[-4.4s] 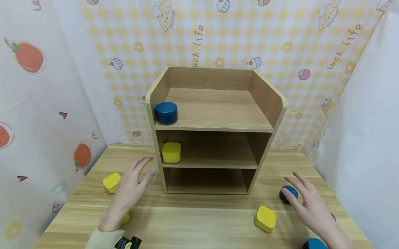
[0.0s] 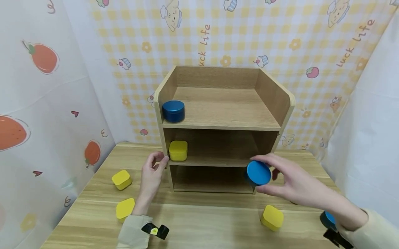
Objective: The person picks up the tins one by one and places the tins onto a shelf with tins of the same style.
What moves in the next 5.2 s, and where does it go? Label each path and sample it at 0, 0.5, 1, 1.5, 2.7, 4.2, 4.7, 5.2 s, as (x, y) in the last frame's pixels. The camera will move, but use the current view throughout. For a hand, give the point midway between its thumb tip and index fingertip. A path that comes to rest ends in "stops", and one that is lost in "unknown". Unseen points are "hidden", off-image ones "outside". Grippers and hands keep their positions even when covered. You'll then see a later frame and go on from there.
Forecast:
round blue tin: (258, 174) (233, 146) (217, 120) (210, 108) (206, 111) stops
right hand: (253, 176) (227, 148) (211, 121) (204, 105) (199, 106) (240, 122) (282, 141) (301, 156)

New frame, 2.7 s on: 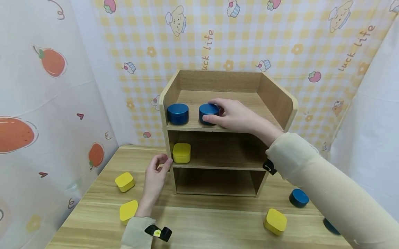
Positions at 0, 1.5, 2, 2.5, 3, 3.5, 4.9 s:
right hand: (203, 109) (244, 124) (285, 144) (304, 159) (304, 172) (299, 183) (293, 195)

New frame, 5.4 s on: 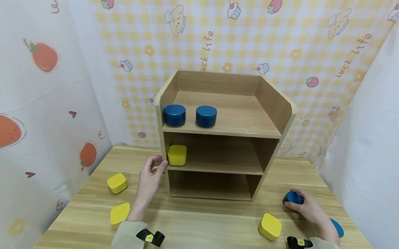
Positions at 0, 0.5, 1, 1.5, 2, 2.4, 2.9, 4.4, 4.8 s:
round blue tin: (293, 201) (297, 194) (299, 185) (293, 181) (265, 175) (247, 156) (241, 125) (237, 118) (237, 119)
right hand: (288, 197) (291, 190) (293, 181) (285, 177) (256, 173) (235, 155) (228, 123) (227, 110) (231, 112)

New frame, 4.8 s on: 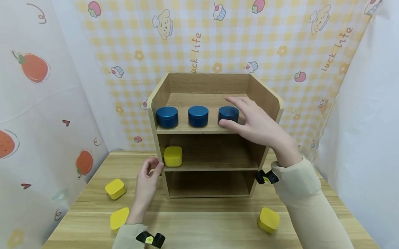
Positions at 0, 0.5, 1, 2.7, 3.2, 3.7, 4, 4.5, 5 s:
round blue tin: (320, 217) (320, 217) (320, 217) (328, 221) (328, 218) (327, 215) (324, 206) (313, 192) (302, 183)
right hand: (221, 110) (244, 122) (283, 149) (328, 217) unknown

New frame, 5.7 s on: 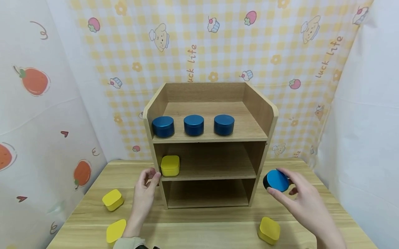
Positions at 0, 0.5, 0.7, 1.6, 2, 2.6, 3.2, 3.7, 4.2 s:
round blue tin: (276, 181) (268, 166) (267, 158) (254, 127) stops
right hand: (272, 181) (262, 165) (261, 158) (248, 125) (247, 121) (248, 120) (248, 120) (248, 130) (256, 176)

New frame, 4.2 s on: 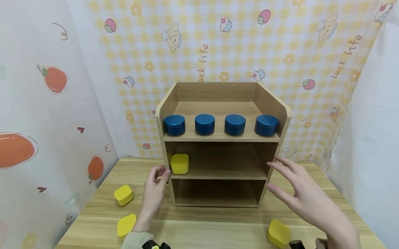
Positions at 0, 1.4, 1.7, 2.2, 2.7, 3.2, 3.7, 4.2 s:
square yellow tin: (279, 234) (279, 234) (279, 234) (277, 231) (277, 231) (272, 226) (262, 215) (242, 196)
right hand: (266, 177) (275, 234) (274, 235) (274, 236) (274, 236) (270, 230) (260, 218) (239, 197)

